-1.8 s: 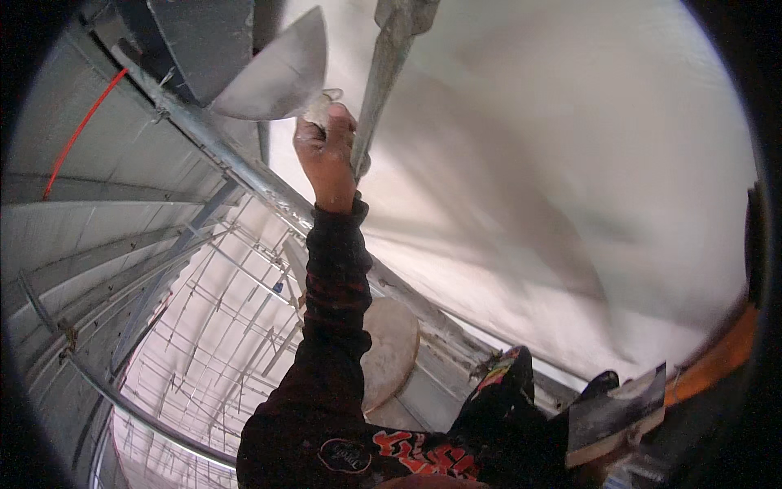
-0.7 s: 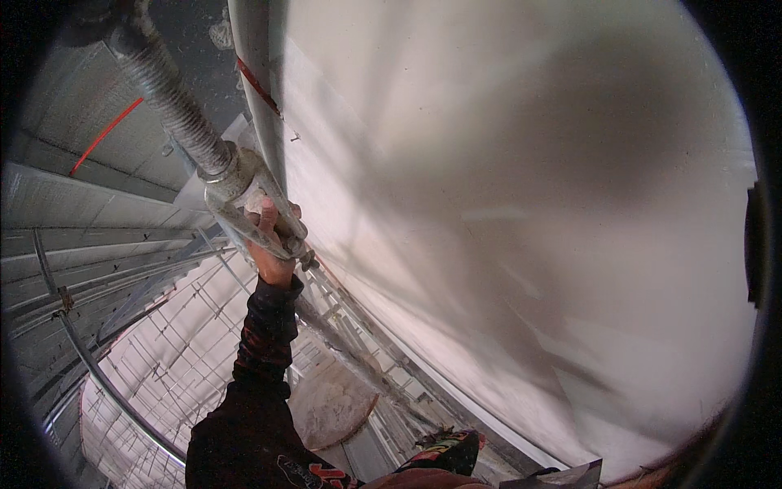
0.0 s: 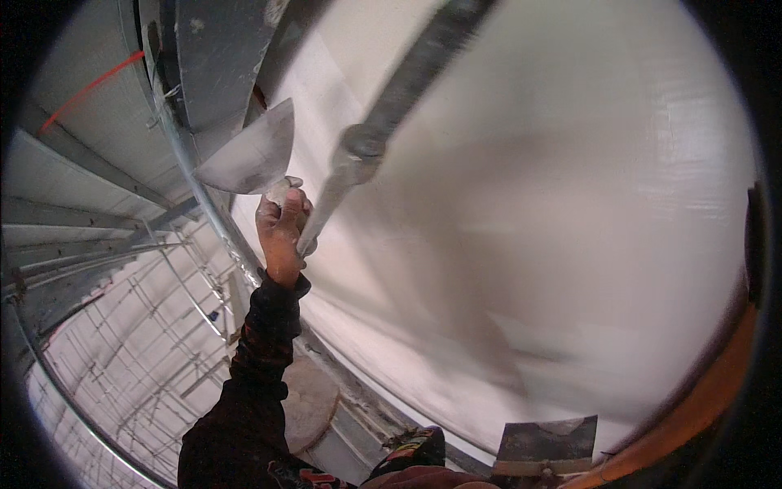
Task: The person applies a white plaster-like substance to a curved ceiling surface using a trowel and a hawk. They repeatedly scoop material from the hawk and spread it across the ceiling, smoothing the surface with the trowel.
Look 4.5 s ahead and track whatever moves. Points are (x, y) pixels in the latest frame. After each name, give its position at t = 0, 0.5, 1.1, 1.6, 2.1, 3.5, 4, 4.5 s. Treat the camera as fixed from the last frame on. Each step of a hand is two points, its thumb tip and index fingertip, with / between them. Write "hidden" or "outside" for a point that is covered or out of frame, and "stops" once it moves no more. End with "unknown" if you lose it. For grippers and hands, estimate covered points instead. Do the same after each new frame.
flared metal putty knife: (262, 161) (193, 240) (279, 334) (294, 352) (286, 355) (312, 342) (305, 322) (395, 440)
rectangular steel scraper with wooden grip: (546, 447) (651, 457) (329, 36) hidden hidden (346, 9) (355, 160) (398, 482)
left hand: (292, 190)/(299, 187) (234, 241)/(239, 233) (296, 325)/(303, 320) (312, 334)/(314, 333) (311, 337)/(306, 333) (328, 336)/(323, 331) (312, 321)/(305, 319) (358, 451)/(370, 449)
right hand: (549, 442)/(564, 420) outside/(622, 484) (341, 42)/(307, 37) outside outside (339, 15)/outside (370, 158)/(352, 141) outside/(364, 475)

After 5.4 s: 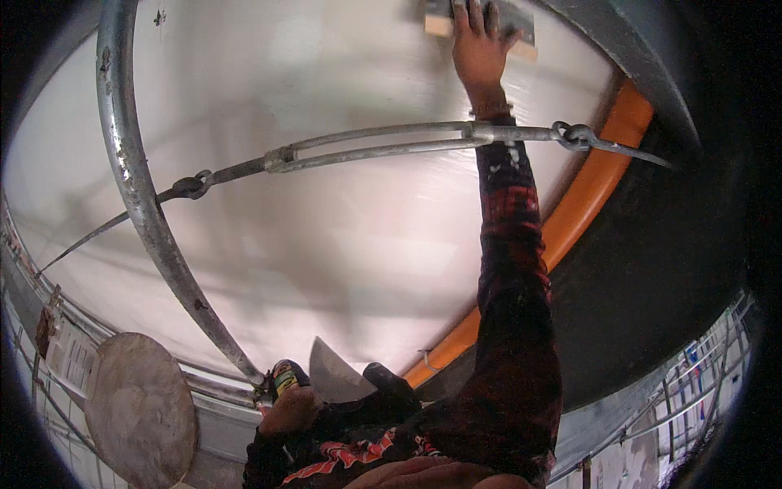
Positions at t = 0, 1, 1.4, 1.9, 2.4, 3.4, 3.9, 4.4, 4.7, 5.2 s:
flared metal putty knife: (330, 377) (323, 374) (329, 378) (303, 345) (309, 341) (315, 379) (313, 376) (311, 380) (310, 378) (292, 403)
rectangular steel scraper with wooden grip: (480, 24) (371, 312) (409, 360) (364, 372) (349, 381) (339, 314) (315, 187) (298, 248) (315, 173) (302, 298)
left hand: (314, 413)/(315, 402) (305, 400)/(303, 392) (309, 395)/(303, 391) (309, 367)/(303, 369) (305, 359)/(298, 347) (304, 393)/(301, 380) (303, 392)/(299, 377) (300, 395)/(297, 381) (299, 394)/(296, 379) (286, 417)/(279, 403)
right hand: (463, 32)/outside (379, 333)/(372, 312) (407, 382)/(391, 358) (396, 366)/(386, 364) (374, 364)/(361, 365) (373, 316)/(362, 305) (301, 196)/(289, 174) (286, 249)/(279, 228) (290, 182)/(284, 157) (288, 300)/(283, 282)

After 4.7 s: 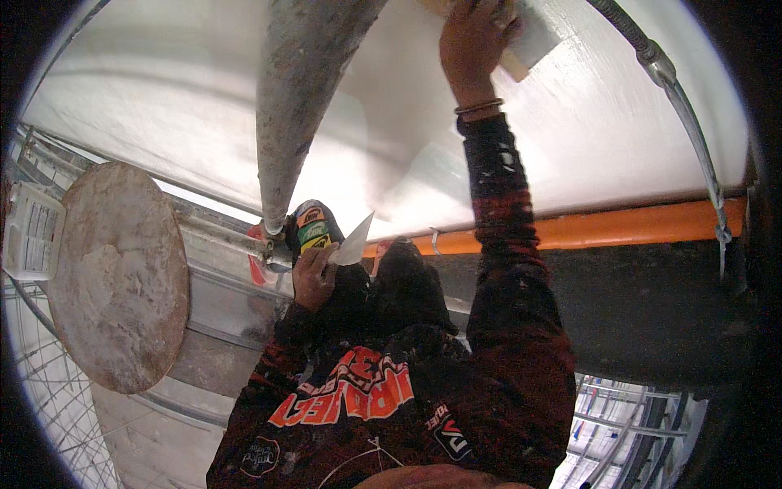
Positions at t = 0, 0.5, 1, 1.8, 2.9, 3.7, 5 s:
flared metal putty knife: (351, 246) (319, 272) (305, 266) (337, 274) (290, 252) (283, 276) (281, 273)
rectangular steel scraper with wooden grip: (507, 24) (368, 142) (443, 33) (407, 286) (462, 160) (365, 117) (442, 84)
left hand: (330, 262)/(334, 244) (305, 288)/(304, 271) (294, 286)/(291, 266) (310, 288)/(311, 304) (291, 262)/(286, 250) (282, 289)/(275, 279) (282, 291)/(272, 284)
right hand: (460, 10)/outside (347, 138)/(352, 114) (395, 21)/outside (393, 284)/(369, 260) (458, 191)/(466, 153) (329, 114)/(335, 93) (412, 82)/(422, 53)

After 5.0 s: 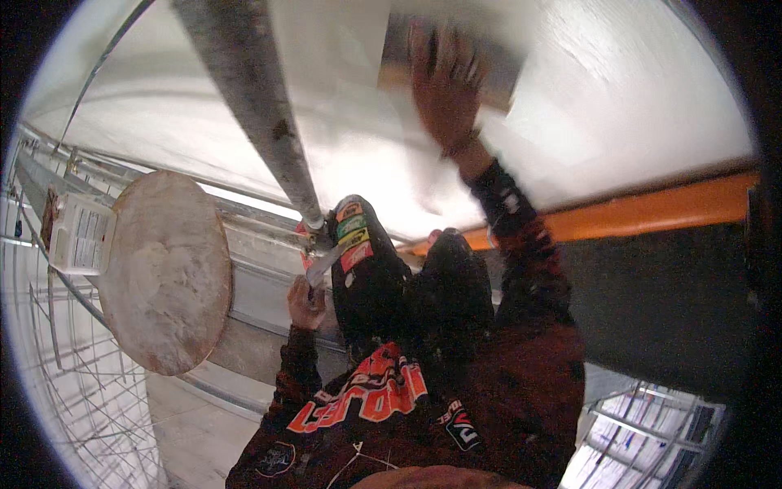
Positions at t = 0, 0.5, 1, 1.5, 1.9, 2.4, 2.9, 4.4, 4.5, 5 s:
flared metal putty knife: (321, 265) (317, 258) (349, 260) (405, 260) (424, 201) (461, 206) (410, 140) (483, 209) (478, 210) (460, 208)
rectangular steel scraper with wooden grip: (452, 61) (436, 88) (421, 209) (484, 275) (471, 251) (487, 274) (456, 253) (483, 275) stops
left hand: (321, 282)/(312, 276) (320, 276)/(314, 267) (343, 285)/(343, 291) (378, 265)/(363, 269) (427, 233)/(416, 228) (452, 225)/(455, 209) (417, 177)/(402, 168) (484, 239)/(471, 239) (481, 241)/(468, 241) (470, 237)/(458, 239)
right hand: (423, 65)/(422, 33) (416, 89)/(418, 67) (413, 223)/(413, 193) (472, 295)/(464, 276) (471, 270)/(491, 259) (516, 271)/(498, 260) (471, 262)/(467, 247) (499, 297)/(490, 279) (499, 294)/(489, 278) (504, 287)/(496, 274)

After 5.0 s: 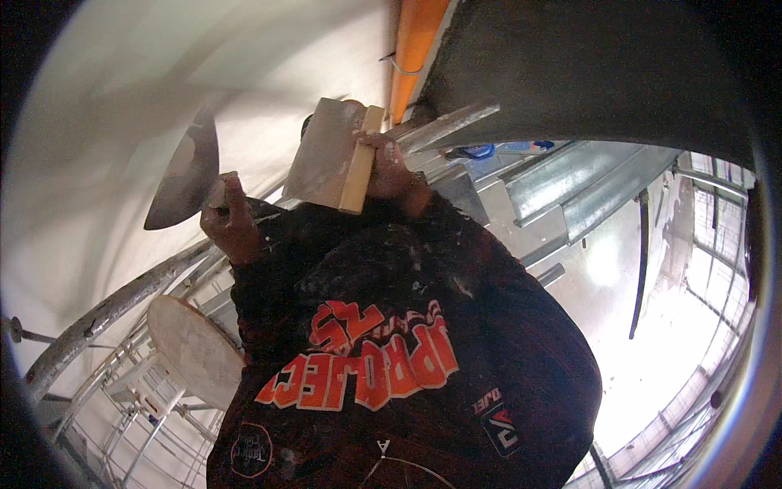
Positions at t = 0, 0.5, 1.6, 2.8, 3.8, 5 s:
flared metal putty knife: (191, 178) (190, 170) (224, 153) (227, 187) (232, 136) (219, 146)
rectangular steel scraper with wooden grip: (332, 155) (324, 145) (359, 125) (352, 118) hidden hidden
left hand: (232, 175)/(238, 180) (220, 174)/(233, 191) (246, 176)/(249, 177) (257, 205)/(263, 203) (255, 150)/(262, 151) (239, 162)/(246, 160)
right hand: (375, 135)/(357, 129) (352, 145)/(354, 126) (357, 123)/(346, 118) (361, 146)/(361, 110) unknown

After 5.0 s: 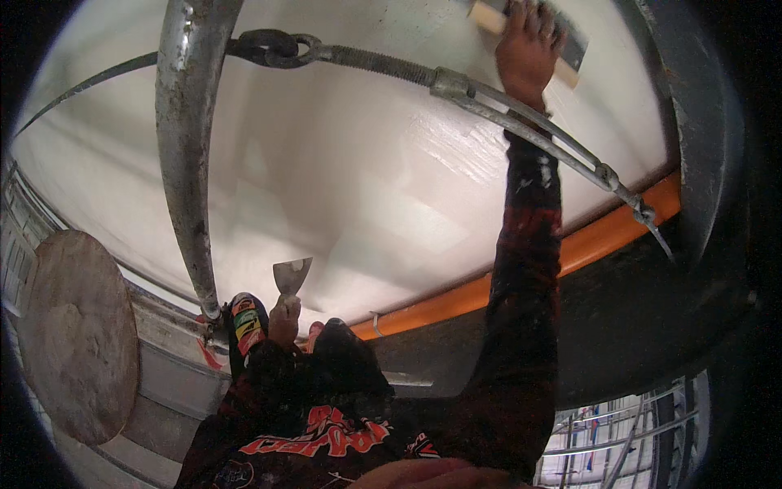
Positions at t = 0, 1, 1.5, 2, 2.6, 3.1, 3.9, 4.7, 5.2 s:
flared metal putty knife: (291, 276) (301, 334) (317, 257) (349, 268) (299, 311) (285, 306) (281, 306) (288, 301) (303, 303)
rectangular steel scraper with wooden grip: (532, 34) (353, 348) (399, 305) (367, 333) (563, 203) (514, 207) hidden hidden (432, 260)
left hand: (295, 301)/(293, 302) (288, 339)/(291, 354) (313, 303)/(309, 291) (331, 276)/(332, 261) (285, 326)/(282, 321) (273, 319)/(267, 311) (270, 322)/(262, 312) (277, 316)/(263, 306) (292, 314)/(283, 312)
right hand: (504, 25)/outside (361, 366)/(334, 343) (415, 321)/(411, 303) (420, 320)/(405, 318) (557, 218)/(571, 193) (502, 216)/(512, 195) (564, 170)/(576, 154) (581, 166)/(592, 149) (421, 265)/(427, 246)

